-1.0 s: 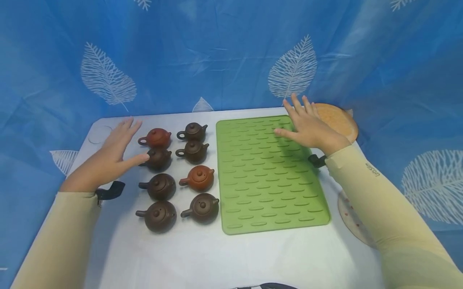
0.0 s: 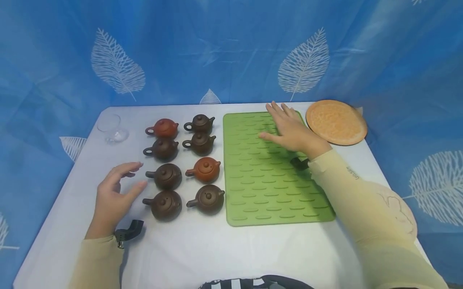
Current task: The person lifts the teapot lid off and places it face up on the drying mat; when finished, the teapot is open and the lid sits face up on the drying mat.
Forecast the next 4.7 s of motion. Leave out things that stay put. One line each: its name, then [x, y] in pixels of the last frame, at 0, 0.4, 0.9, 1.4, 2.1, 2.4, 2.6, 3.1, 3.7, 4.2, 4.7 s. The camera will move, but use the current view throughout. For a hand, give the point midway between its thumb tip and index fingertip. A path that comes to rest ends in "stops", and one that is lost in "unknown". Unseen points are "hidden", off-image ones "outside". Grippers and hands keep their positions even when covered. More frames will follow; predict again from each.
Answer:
brown teapot lid: [209, 195] [209, 195] [209, 195] [209, 195] [208, 195] [208, 195] [208, 195] [214, 186] [227, 174] [238, 165] [251, 156]
left hand: [145, 175] [182, 198] [194, 203] [196, 206] stops
right hand: [265, 119] [238, 142] [226, 161] [217, 183] [207, 199] [207, 199] [208, 198] [217, 185] [229, 173] [242, 165] [256, 158]

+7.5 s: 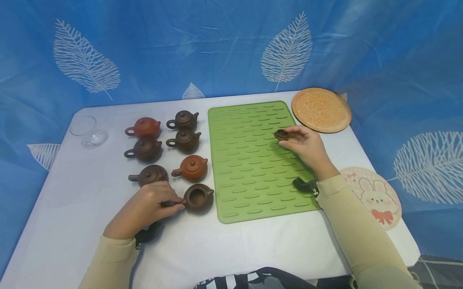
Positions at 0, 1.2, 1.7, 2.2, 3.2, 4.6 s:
brown teapot lid: [281, 135] [293, 128] stops
right hand: [285, 137] [295, 128] [295, 130] [292, 130] [295, 130] [298, 125]

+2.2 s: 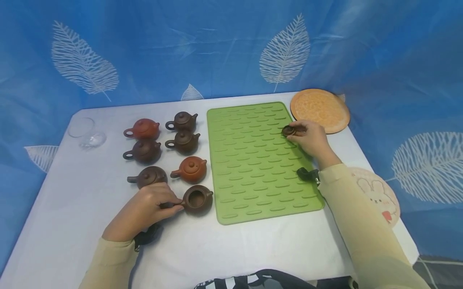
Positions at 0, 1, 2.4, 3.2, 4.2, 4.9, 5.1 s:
right hand: [291, 131] [294, 131] [296, 126] [286, 125] [220, 147] [206, 155] [202, 158]

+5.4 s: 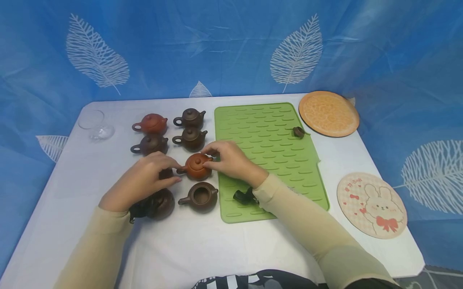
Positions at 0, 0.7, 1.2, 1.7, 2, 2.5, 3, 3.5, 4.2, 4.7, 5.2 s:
orange-red teapot lid: [198, 162] [198, 162] [198, 163] [197, 163] [198, 163] [198, 164] [199, 163] [209, 159] [246, 150] [283, 141] [297, 142]
right hand: [203, 159] [199, 161] [197, 161] [194, 163] [194, 164] [193, 166] [196, 166] [206, 161] [248, 151] [285, 141] [301, 142]

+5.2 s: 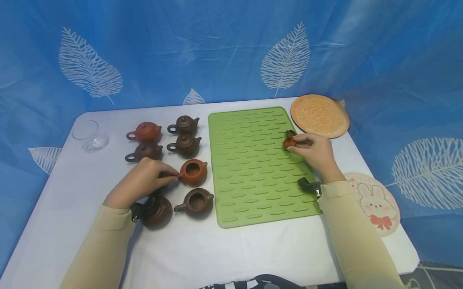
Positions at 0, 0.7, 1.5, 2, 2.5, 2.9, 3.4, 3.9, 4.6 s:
left hand: [178, 180] [177, 180] [178, 180] [177, 181] [178, 181] [178, 181] [177, 181] [177, 181] [174, 170]
right hand: [293, 144] [296, 146] [297, 146] [299, 147] [301, 142] [298, 138] [282, 136] [264, 135] [237, 133]

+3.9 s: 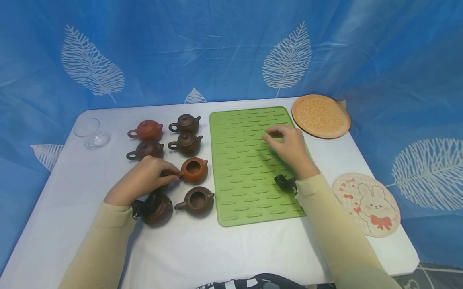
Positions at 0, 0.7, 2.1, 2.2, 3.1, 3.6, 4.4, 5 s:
dark brown teapot lid: [187, 140] [187, 140] [187, 140] [187, 140] [187, 140] [186, 140] [205, 136] [242, 138]
left hand: [179, 180] [175, 168] [176, 146] stops
right hand: [265, 134] [238, 132] [179, 142] [179, 142] [182, 143] [182, 143] [202, 137] [243, 138]

